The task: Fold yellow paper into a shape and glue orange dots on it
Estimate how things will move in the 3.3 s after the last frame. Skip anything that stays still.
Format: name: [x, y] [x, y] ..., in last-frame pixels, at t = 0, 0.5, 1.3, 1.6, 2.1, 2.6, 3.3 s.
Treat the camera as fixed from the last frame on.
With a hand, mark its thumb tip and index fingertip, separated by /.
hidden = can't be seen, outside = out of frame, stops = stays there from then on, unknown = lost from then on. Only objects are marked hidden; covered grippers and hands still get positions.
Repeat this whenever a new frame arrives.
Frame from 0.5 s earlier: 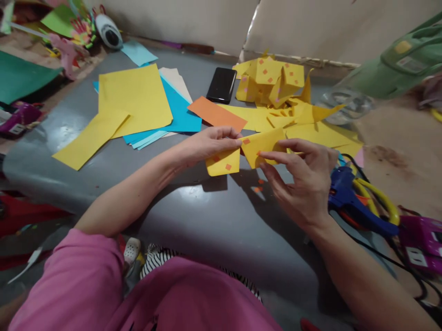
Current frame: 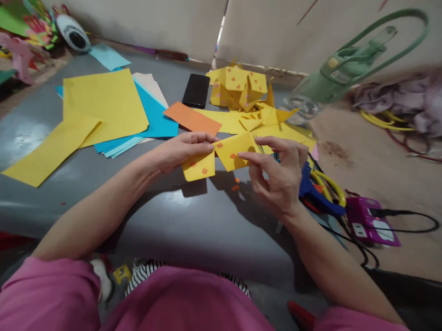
folded yellow paper with orange dots: [217, 154] [216, 160] [211, 168] [211, 167] [213, 159] [213, 160] [212, 165]
left hand: [218, 148]/[220, 146] [221, 151]/[220, 146] [218, 162]/[220, 157] [217, 160]/[222, 155] [218, 151]/[219, 146] [217, 152]/[219, 147] [217, 157]/[224, 151]
right hand: [251, 158]/[237, 154] [245, 164]/[232, 158] [234, 195]/[225, 176] [234, 194]/[223, 175] [248, 169]/[228, 153] [248, 165]/[251, 171] [231, 178]/[223, 168]

